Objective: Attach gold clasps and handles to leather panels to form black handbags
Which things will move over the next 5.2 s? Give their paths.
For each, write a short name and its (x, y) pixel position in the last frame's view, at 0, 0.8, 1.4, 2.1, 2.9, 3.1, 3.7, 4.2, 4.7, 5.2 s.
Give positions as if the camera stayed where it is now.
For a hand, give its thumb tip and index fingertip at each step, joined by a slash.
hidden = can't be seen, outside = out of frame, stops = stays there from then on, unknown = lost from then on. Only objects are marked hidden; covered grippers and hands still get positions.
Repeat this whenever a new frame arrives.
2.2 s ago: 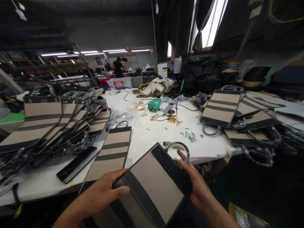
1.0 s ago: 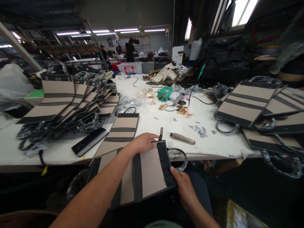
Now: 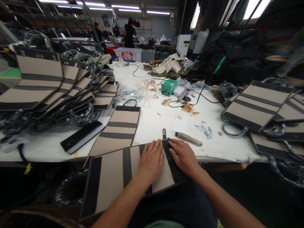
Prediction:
narrow silver backing plate: hidden hidden hidden hidden hidden (201, 125) (162, 142) (162, 143) (163, 142) (165, 142)
left hand: (162, 154)/(163, 143) (162, 153)/(164, 143) (162, 153)/(164, 142) (162, 153)/(163, 142) (163, 154)/(163, 143) (163, 154)/(163, 143) (163, 155)/(163, 143) (162, 155)/(163, 142) (163, 149)/(164, 143) (163, 145)/(164, 144)
right hand: (171, 149)/(167, 142) (171, 149)/(166, 141) (185, 141)/(181, 134) (198, 125)/(197, 125) (199, 127)/(198, 127) (203, 126)/(201, 126) (165, 143)/(163, 144) (165, 142)/(163, 143) (165, 143)/(167, 144) (169, 143)/(168, 142)

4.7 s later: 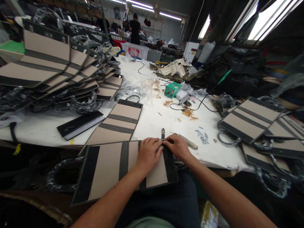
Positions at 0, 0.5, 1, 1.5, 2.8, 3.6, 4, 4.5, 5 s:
left hand: (162, 148)/(163, 143) (162, 144)/(163, 143) (163, 144)/(165, 143) (164, 143)/(166, 143) (165, 143)/(165, 142) (165, 143)/(166, 142) (165, 144)/(166, 143) (162, 144)/(162, 139) (162, 144)/(160, 145)
right hand: (164, 142)/(165, 144) (168, 143)/(167, 142) (169, 143)/(168, 144) (170, 142)/(168, 142) (169, 147)/(165, 143) stops

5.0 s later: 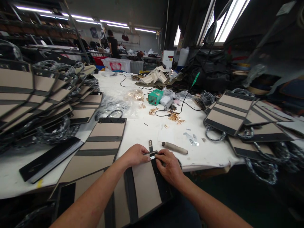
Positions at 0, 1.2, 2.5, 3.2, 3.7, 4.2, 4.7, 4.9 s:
awl with a gray wrapped handle: (175, 148) (175, 148) (175, 148) (175, 148) (175, 148) (175, 148) (172, 146) (174, 140)
square silver backing washer: hidden (193, 141) (158, 173) (158, 175) (157, 175) (158, 174) stops
right hand: (158, 160)/(153, 157) (193, 144)/(192, 142) (159, 172)/(156, 172) (159, 172)/(156, 170) (160, 176)/(156, 171) (160, 177)/(156, 171) (171, 148)/(170, 142) (172, 142)/(171, 137)

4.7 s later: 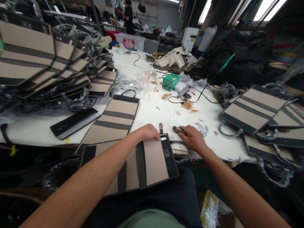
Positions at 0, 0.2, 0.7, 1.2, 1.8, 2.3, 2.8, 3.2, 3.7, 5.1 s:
awl with a gray wrapped handle: (182, 131) (187, 126) (176, 130) (174, 130) (172, 130) (168, 130) (167, 131) (176, 129) (172, 143) (173, 146)
right hand: (181, 133)/(180, 128) (185, 127)/(185, 122) (183, 115)/(182, 124) unknown

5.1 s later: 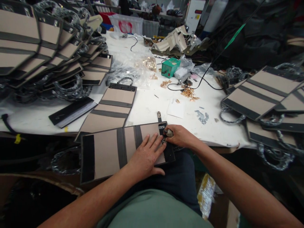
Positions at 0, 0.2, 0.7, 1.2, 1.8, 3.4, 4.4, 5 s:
black and beige handbag panel with handles: (128, 150) (128, 150) (128, 148) (129, 150) (129, 149) (127, 151) (102, 158) outside
awl with a gray wrapped handle: (170, 133) (169, 132) (169, 132) (180, 129) (174, 130) (173, 132) (193, 124) (181, 129)
left hand: (165, 171)/(166, 144) (160, 166)/(166, 144) stops
right hand: (168, 138)/(166, 135) (168, 138)/(165, 135) (167, 137)/(164, 134) (180, 114)/(181, 123) (177, 116)/(178, 126) (167, 125)/(170, 135) (182, 126)/(179, 103) (154, 142)/(149, 118)

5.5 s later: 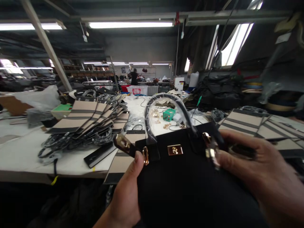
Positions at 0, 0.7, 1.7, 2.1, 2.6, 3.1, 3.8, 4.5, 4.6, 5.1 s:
black and beige handbag panel with handles: (190, 199) (160, 181) (163, 174) (163, 173) (162, 171) stops
awl with a gray wrapped handle: (177, 149) (177, 147) hidden hidden hidden (175, 151) (161, 140) (162, 135) (164, 139) (168, 135)
left hand: (138, 150)/(157, 145) (149, 141)/(149, 142) (149, 145)/(151, 141) stops

